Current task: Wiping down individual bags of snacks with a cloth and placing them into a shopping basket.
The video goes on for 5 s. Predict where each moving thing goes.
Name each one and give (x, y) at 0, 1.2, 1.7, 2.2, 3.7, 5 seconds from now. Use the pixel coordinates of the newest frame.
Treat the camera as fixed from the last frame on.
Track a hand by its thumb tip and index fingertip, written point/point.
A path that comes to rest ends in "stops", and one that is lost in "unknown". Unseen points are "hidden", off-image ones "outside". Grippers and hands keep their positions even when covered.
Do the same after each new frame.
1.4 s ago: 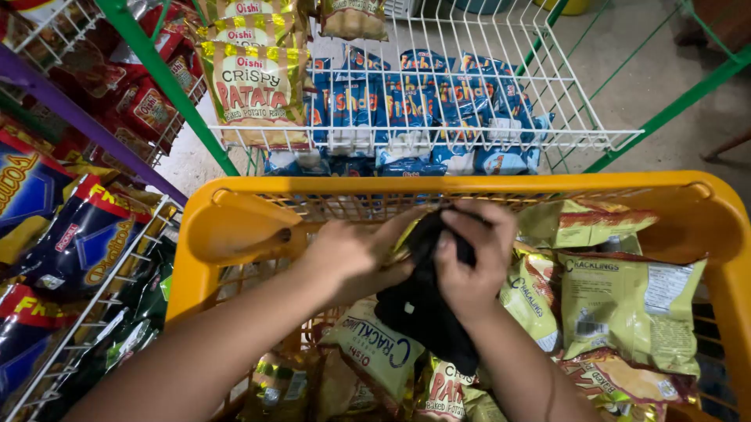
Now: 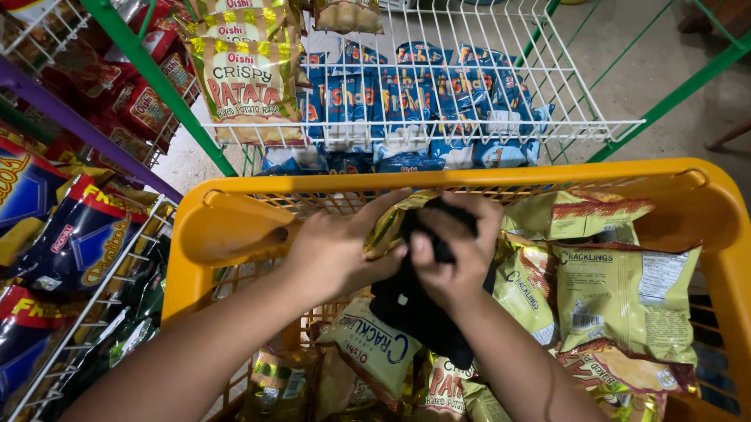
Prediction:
left hand: (396, 253)/(400, 189) (403, 251)/(403, 189) (397, 261)/(405, 199) (396, 258)/(405, 203) (400, 257)/(406, 199) (389, 256)/(399, 202)
right hand: (415, 238)/(420, 216) (424, 233)/(434, 204) (401, 261)/(417, 230) (426, 245)/(437, 221) (431, 216)/(451, 194) (397, 252)/(419, 227)

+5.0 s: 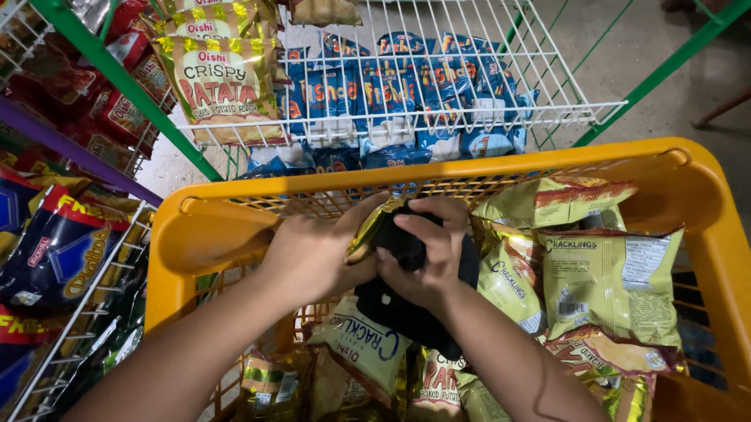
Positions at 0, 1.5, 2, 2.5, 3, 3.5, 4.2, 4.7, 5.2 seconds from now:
black cloth: (411, 291) (376, 276) (200, 218) (282, 169) (384, 258) (531, 381) (498, 330) (491, 318) (474, 315)
gold Oishi Crispy Patata bag: (372, 229) (261, 205) (37, 316) (175, 249) (286, 230) (382, 256) (399, 255) (409, 249) (407, 253)
pale green Cracklings bag: hidden outside outside (420, 340) (408, 357) (395, 373) stops
left hand: (372, 250)/(379, 195) (315, 233)/(298, 155) outside (134, 116)/(157, 138) (325, 219)/(309, 193) (394, 248)/(391, 235) (417, 265)/(413, 225) (418, 257)/(431, 212) (408, 264)/(432, 217)
right hand: (379, 246)/(399, 219) outside outside/(516, 421) (414, 367)/(409, 332) outside (467, 284)/(525, 205) (450, 244)/(469, 215) (456, 225)/(483, 193) (442, 226)/(469, 199)

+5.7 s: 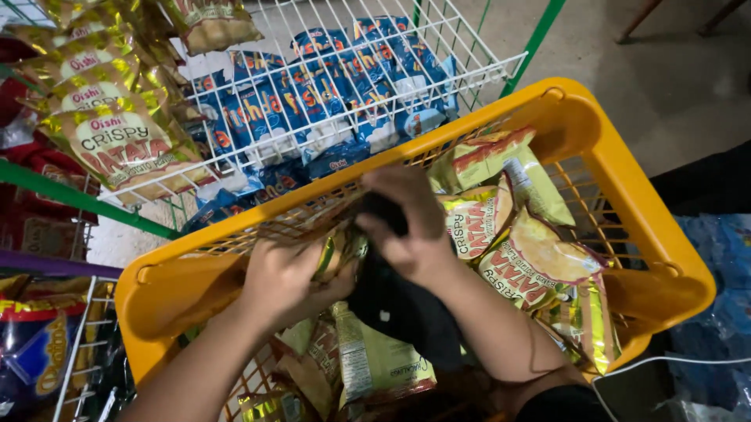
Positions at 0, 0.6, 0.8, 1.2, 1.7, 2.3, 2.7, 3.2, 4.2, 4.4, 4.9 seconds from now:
black cloth: (397, 293) (386, 293) (382, 296) (387, 273) (385, 288) (392, 307) (383, 289) (380, 295) (389, 305) (387, 285) (384, 278)
gold Oishi Crispy Patata bag: (340, 250) (335, 242) (331, 245) (330, 236) (329, 239) (319, 240) (326, 236) (331, 237) (322, 250) (332, 236) (330, 231)
left hand: (346, 257)/(339, 245) (339, 254)/(341, 215) (337, 257)/(333, 220) (320, 229)/(309, 227) (327, 243)/(325, 200) (334, 265)/(319, 238) (321, 241)/(329, 198) (326, 239)/(335, 208) (335, 250)/(337, 223) (333, 243)/(333, 210) (326, 245)/(330, 208)
right hand: (355, 221)/(363, 179) (356, 220)/(370, 191) (342, 237)/(354, 202) (393, 189)/(403, 161) (350, 209)/(350, 172) (319, 261)/(311, 233) (349, 210)/(355, 173) (341, 227)/(344, 205) (337, 258)/(334, 228) (361, 214)/(370, 172) (361, 202)/(374, 162)

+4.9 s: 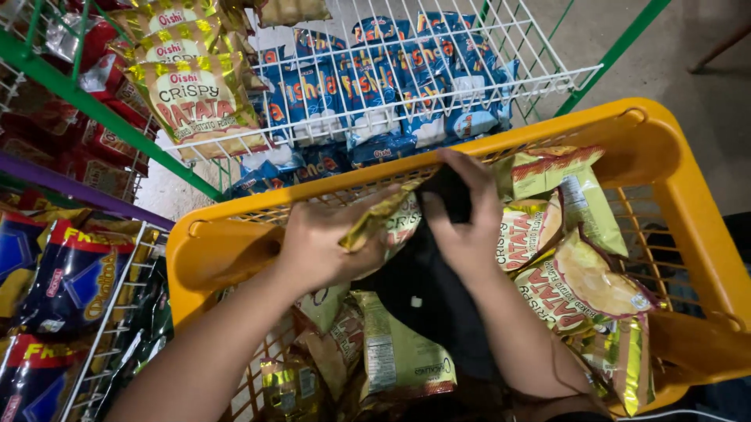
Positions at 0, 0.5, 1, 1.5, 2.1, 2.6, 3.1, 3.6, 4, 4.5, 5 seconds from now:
black cloth: (431, 275) (435, 274) (435, 275) (435, 281) (446, 301) (433, 301) (423, 295) (423, 290) (425, 287) stops
gold Oishi Crispy Patata bag: (387, 219) (385, 223) (381, 220) (378, 222) (401, 254) (406, 232) (392, 225) (392, 218) (382, 207) (376, 196) (379, 206)
left hand: (380, 232)/(392, 196) (369, 230)/(379, 200) (362, 216)/(347, 231) (363, 225)/(370, 184) (397, 295)/(396, 220) (385, 253)/(393, 218) (379, 239)/(381, 226) (361, 224)/(369, 218) (378, 209)/(369, 215) (333, 173)/(327, 223) (349, 198)/(304, 131)
right hand: (421, 196)/(444, 159) (437, 180)/(454, 143) (440, 177)/(457, 142) (435, 193)/(442, 161) (415, 290)/(415, 269) (412, 270)/(460, 203) (411, 241)/(420, 175) (397, 239)/(425, 176) (403, 244)/(396, 188) (454, 188)/(502, 124) (447, 202)/(447, 162)

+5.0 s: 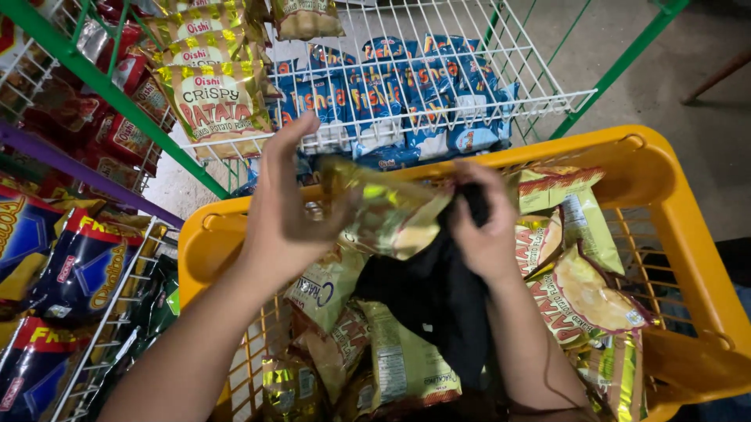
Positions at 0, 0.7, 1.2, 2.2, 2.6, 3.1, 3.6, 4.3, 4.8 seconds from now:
black cloth: (434, 291) (431, 288) (435, 287) (431, 297) (428, 285) (428, 282) (427, 287) (425, 290) (454, 296)
gold Oishi Crispy Patata bag: (387, 211) (389, 225) (383, 216) (401, 233) (389, 221) (397, 231) (399, 232) (397, 233) (406, 263)
left hand: (363, 199)/(326, 133) (394, 251)/(383, 205) (387, 236)/(365, 190) (408, 259)/(403, 220) (386, 246)/(377, 205) (392, 254)/(389, 210) (395, 250)/(391, 204) (400, 258)/(400, 215) (409, 288)/(402, 252)
right hand: (452, 210)/(454, 172) (421, 229)/(429, 188) (420, 220)/(425, 182) (425, 223)/(432, 197) (446, 203)/(449, 180) (446, 208)/(453, 189) (452, 216)/(471, 199) (441, 230)/(465, 195) (443, 222)/(463, 201)

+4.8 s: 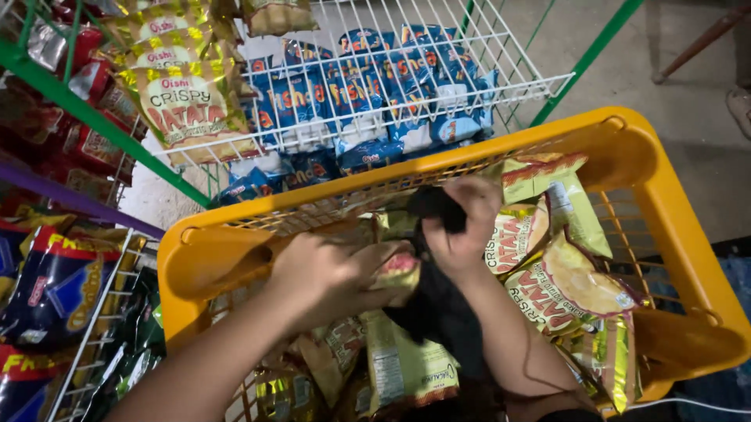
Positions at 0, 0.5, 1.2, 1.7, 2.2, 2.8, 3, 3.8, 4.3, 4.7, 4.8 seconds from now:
black cloth: (444, 293) (408, 298) (394, 292) (418, 262) (397, 274) (395, 275) (395, 273) (377, 272) (382, 278) (378, 276) (372, 276)
gold Oishi Crispy Patata bag: (393, 264) (380, 234) (370, 240) (362, 244) (348, 244) (346, 239) (352, 240) (327, 198) (327, 183) (310, 183) (293, 173)
left hand: (397, 289)/(388, 253) (369, 264)/(369, 229) (341, 224)/(344, 220) (357, 249)/(344, 220) (345, 264)/(351, 231) (351, 246)/(343, 220) (351, 250)/(349, 225) (350, 207)/(324, 201) (322, 189)/(304, 175) (289, 179)/(282, 177) (279, 175)/(270, 170)
right hand: (428, 219)/(446, 196) (414, 270)/(427, 239) (367, 209)/(378, 160) (412, 171)/(422, 140) (373, 198)/(378, 161) (371, 203)/(372, 164) (380, 185)/(378, 155) (383, 191)/(398, 156) (336, 212)/(335, 186) (353, 196)/(388, 139) (336, 195)/(360, 144)

